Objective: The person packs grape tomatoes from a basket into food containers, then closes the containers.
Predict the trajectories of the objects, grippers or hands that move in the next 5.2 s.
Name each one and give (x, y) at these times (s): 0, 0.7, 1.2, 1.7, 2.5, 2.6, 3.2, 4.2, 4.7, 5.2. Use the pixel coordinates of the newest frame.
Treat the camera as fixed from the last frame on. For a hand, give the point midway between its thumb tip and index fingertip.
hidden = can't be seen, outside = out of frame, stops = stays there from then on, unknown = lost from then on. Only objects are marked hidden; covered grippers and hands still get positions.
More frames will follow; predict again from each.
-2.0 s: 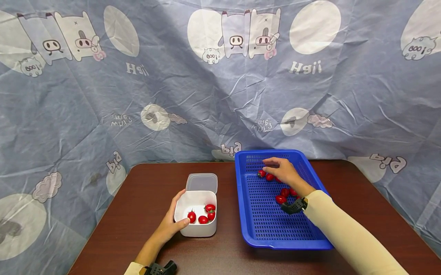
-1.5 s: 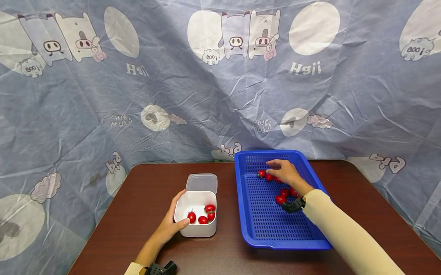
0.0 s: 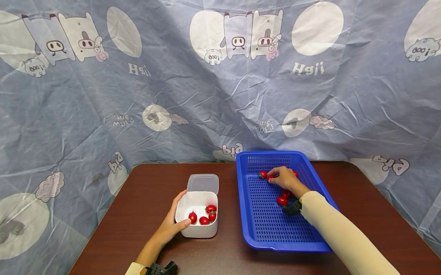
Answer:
red grape tomato: (270, 179) (271, 179) (271, 175) (268, 171) (256, 167) (254, 167) (241, 170) (221, 179) (215, 186) (212, 191)
right hand: (274, 179) (274, 179) (274, 176) (271, 170) (260, 167) (258, 167) (245, 170) (225, 179) (219, 187) (216, 192)

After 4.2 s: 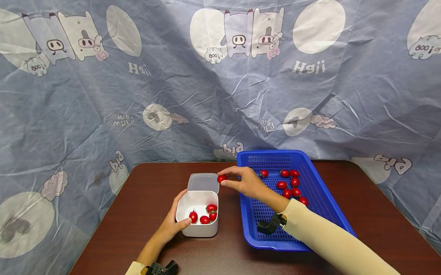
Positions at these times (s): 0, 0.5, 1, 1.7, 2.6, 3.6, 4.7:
red grape tomato: (221, 179) (214, 187) (212, 192) (211, 198) (197, 208) stops
right hand: (225, 179) (219, 187) (216, 192) (214, 198) (213, 200) (214, 197) (229, 179)

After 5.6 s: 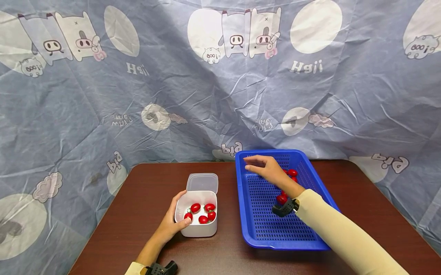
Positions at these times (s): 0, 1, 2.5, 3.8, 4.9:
red grape tomato: (263, 174) (263, 174) (263, 174) (264, 174) (259, 164)
right hand: (250, 164) (262, 164) (266, 173) (267, 174) (260, 165)

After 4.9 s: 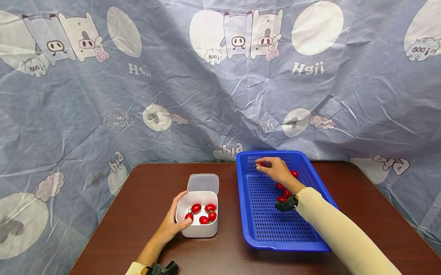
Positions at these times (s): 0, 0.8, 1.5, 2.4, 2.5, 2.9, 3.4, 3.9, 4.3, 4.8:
red grape tomato: (260, 165) (246, 166) (230, 172) (214, 187) (213, 190) (212, 195) (211, 200) (211, 201) (210, 217) (210, 217)
right hand: (261, 165) (248, 166) (232, 173) (216, 189) (215, 191) (214, 197) (213, 200) stops

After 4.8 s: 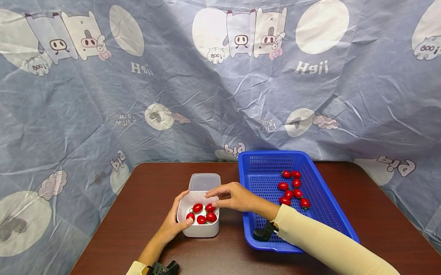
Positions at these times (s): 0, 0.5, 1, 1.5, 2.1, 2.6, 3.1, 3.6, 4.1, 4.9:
right hand: (215, 202) (216, 199) (221, 192) (236, 180) (258, 168) (281, 161) (306, 158) (327, 160) (338, 167) (333, 181)

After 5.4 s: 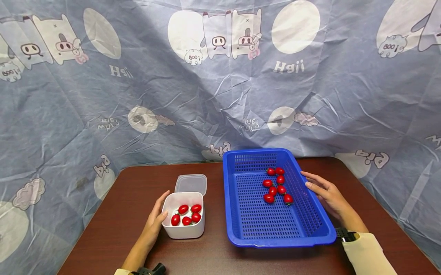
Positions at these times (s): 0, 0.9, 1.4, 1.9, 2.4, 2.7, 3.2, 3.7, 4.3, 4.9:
left hand: (172, 202) (171, 183) (189, 170) (207, 160) (231, 153) (244, 152) (269, 160) (285, 172) (288, 181) (293, 185)

